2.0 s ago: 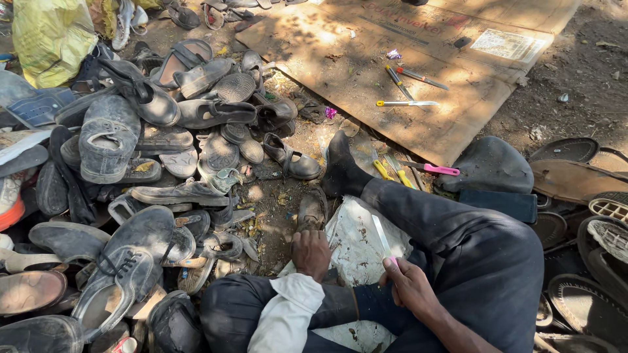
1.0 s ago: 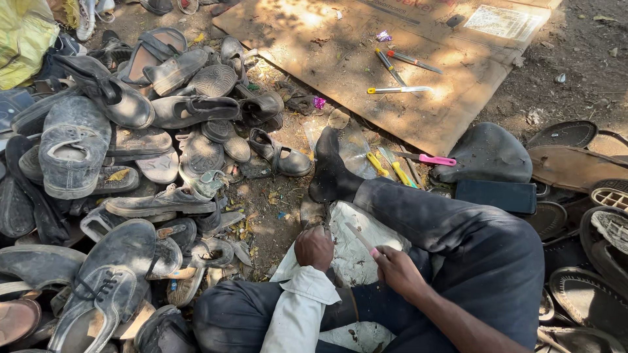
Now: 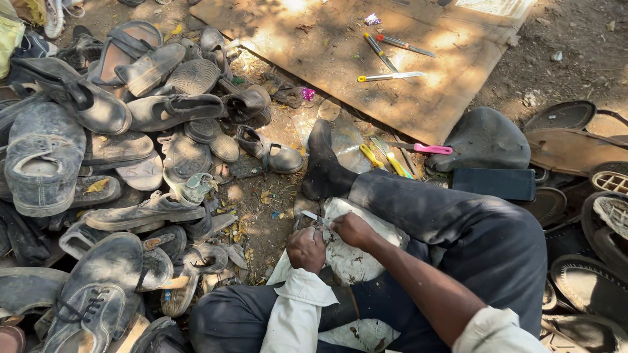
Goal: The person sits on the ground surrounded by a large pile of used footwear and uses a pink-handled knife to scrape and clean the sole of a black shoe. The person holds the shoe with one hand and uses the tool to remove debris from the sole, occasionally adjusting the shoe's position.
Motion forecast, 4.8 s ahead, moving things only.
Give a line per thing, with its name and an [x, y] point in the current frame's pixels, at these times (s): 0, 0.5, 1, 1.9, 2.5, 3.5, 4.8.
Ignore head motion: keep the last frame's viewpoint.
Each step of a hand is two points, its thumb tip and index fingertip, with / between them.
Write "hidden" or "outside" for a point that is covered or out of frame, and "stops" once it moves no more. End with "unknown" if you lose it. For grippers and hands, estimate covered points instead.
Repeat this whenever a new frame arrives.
pink-handled knife: [320, 220] [323, 234] [324, 240] [338, 257] [347, 269] [351, 271] [312, 219]
dusty black shoe: [308, 220] [307, 224] [310, 227] [332, 224] [340, 220] [339, 221] [315, 205]
left hand: [318, 231]/[316, 237] [315, 230]/[314, 236] [313, 233]/[311, 238] [327, 216]/[332, 219] [332, 204]/[342, 209] [358, 239]/[350, 240] [312, 217]/[307, 219]
right hand: [332, 226]/[334, 230] [326, 234]/[330, 241] [327, 245]/[330, 250] [352, 264]/[357, 271] [347, 269]/[343, 274] [352, 273]/[352, 281] [323, 232]/[325, 235]

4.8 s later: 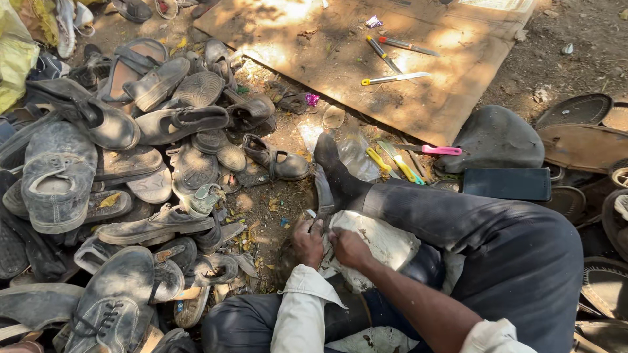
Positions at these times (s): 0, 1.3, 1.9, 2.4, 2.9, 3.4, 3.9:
pink-handled knife: [320, 222] [315, 226] [330, 268] [334, 270] [341, 260] [346, 270] [347, 318]
dusty black shoe: [322, 208] [303, 223] [305, 225] [307, 233] [310, 223] [317, 222] [312, 233]
left hand: [320, 219]/[314, 222] [312, 219]/[308, 224] [308, 214]/[304, 216] [321, 253]/[309, 248] [325, 236]/[318, 237] [327, 237]/[320, 237] [316, 233]/[316, 230]
right hand: [331, 234]/[333, 237] [322, 232]/[324, 235] [336, 278]/[334, 280] [337, 275]/[337, 274] [346, 266]/[348, 270] [349, 280]/[352, 280] [351, 326]/[350, 318]

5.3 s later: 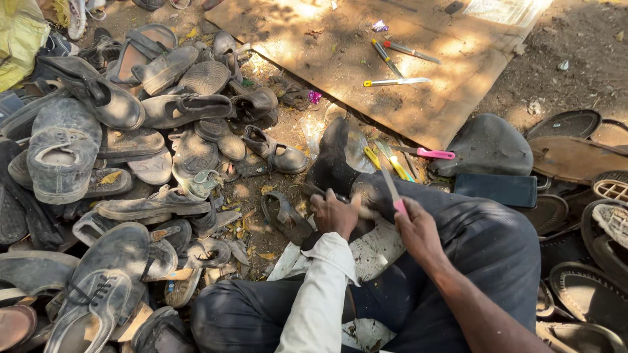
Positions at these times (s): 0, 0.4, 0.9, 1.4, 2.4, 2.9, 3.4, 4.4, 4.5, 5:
pink-handled knife: [394, 194] [360, 223] [327, 209] [325, 224] [324, 238] [343, 268] [356, 230] [352, 210] [350, 210] [337, 233]
dusty black shoe: [332, 203] [319, 216] stops
cut-off black shoe upper with strap: [285, 216] [285, 216] [275, 207] [271, 203] [270, 212] [270, 212] [270, 212] outside hidden hidden
left hand: [352, 203]/[330, 197] [315, 219]/[314, 208] [306, 213]/[304, 212] [304, 213]/[301, 211] [278, 231]/[282, 229] [277, 255]/[279, 255] [318, 255]/[298, 231] [231, 15]/outside [260, 15]/outside [247, 164]/[251, 169]
right hand: [397, 213]/[396, 199] [368, 238]/[365, 222] [332, 212]/[333, 210] [336, 228]/[329, 221] [337, 243]/[332, 239] [350, 263]/[362, 267] [361, 243]/[361, 232] [360, 224]/[357, 207] [358, 224]/[356, 208] [343, 246]/[352, 240]

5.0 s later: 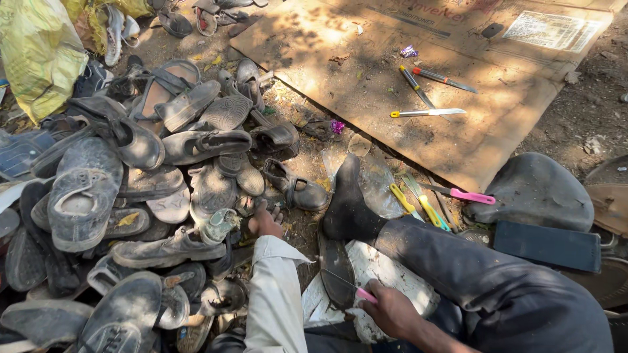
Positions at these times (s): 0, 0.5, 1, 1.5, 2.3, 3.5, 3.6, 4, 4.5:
pink-handled knife: [354, 288] [346, 268] [342, 277] [369, 270] [370, 259] [374, 278] [373, 274] [356, 291] [319, 267]
dusty black shoe: [337, 269] [337, 269] [314, 288] [311, 293] hidden hidden hidden hidden hidden
small black strap shoe: [295, 186] [295, 186] [295, 186] [295, 186] [295, 186] [305, 271] stops
left hand: [262, 202]/[266, 206] [271, 260]/[258, 255] [298, 285]/[296, 279] [303, 278]/[293, 279] [300, 258]/[295, 257] [304, 285]/[298, 279] [303, 281]/[300, 276] [317, 281]/[288, 244] [319, 279]/[296, 243]
right hand: [360, 303]/[370, 296] [347, 288]/[361, 284] [341, 309]/[340, 305] [359, 298]/[365, 303] [370, 276]/[376, 289] [382, 292]/[390, 289] [381, 291]/[388, 283] [366, 298]/[378, 295] [324, 279]/[332, 280]

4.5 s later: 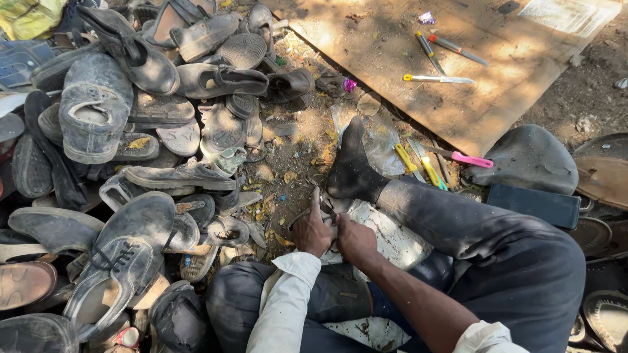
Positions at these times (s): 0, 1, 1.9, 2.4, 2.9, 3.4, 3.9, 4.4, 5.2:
pink-handled knife: [332, 212] [340, 240] [332, 253] [351, 234] [359, 246] [365, 266] [364, 252] [365, 252] [349, 258]
small black strap shoe: [322, 212] [320, 206] [328, 219] [342, 216] [352, 224] [357, 216] [360, 217] [363, 211] [358, 228]
left hand: [331, 222]/[313, 187] [329, 218]/[307, 184] [332, 219]/[309, 188] [346, 233]/[342, 235] [357, 227]/[350, 228] [367, 227]/[362, 229] [369, 215]/[370, 215] [358, 207]/[359, 207] [358, 219]/[359, 221]
right hand: [336, 222]/[342, 225] [342, 241]/[341, 250] [334, 255]/[335, 264] [345, 241]/[347, 249] [362, 255]/[365, 261] [368, 282]/[374, 286] [363, 262]/[367, 268] [358, 266]/[354, 277] [346, 270]/[345, 280]

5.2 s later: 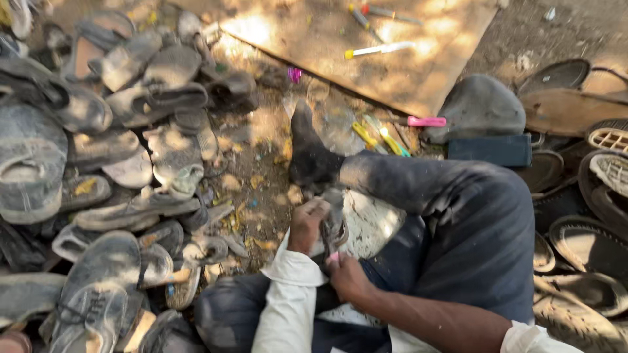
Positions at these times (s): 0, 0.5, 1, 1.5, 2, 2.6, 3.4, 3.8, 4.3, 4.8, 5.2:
pink-handled knife: [329, 248] [327, 232] [325, 218] [320, 224] [315, 229] [309, 232] [314, 230] [308, 221] [317, 234] [319, 263] [328, 252]
small black strap shoe: [329, 218] [308, 223] [301, 221] [297, 220] [286, 218] [280, 210] [300, 222] [292, 210] [296, 214] [302, 208] [315, 221]
left hand: [326, 209]/[329, 211] [339, 242]/[336, 243] [313, 209]/[309, 208] [310, 204]/[304, 202] [297, 202]/[296, 202] [283, 202]/[281, 199] [304, 225]/[298, 216] [305, 231]/[279, 225] [303, 232]/[295, 233] [308, 230]/[300, 231] [325, 228]/[320, 235]
right hand: [328, 260]/[329, 271] [349, 250]/[352, 256] [326, 219]/[331, 220] [321, 227]/[328, 233] [321, 239]/[329, 242] [313, 243]/[319, 245] [318, 234]/[322, 242] [311, 219]/[318, 229] [320, 234]/[328, 249] [322, 263]/[331, 277] [330, 260]/[334, 273]

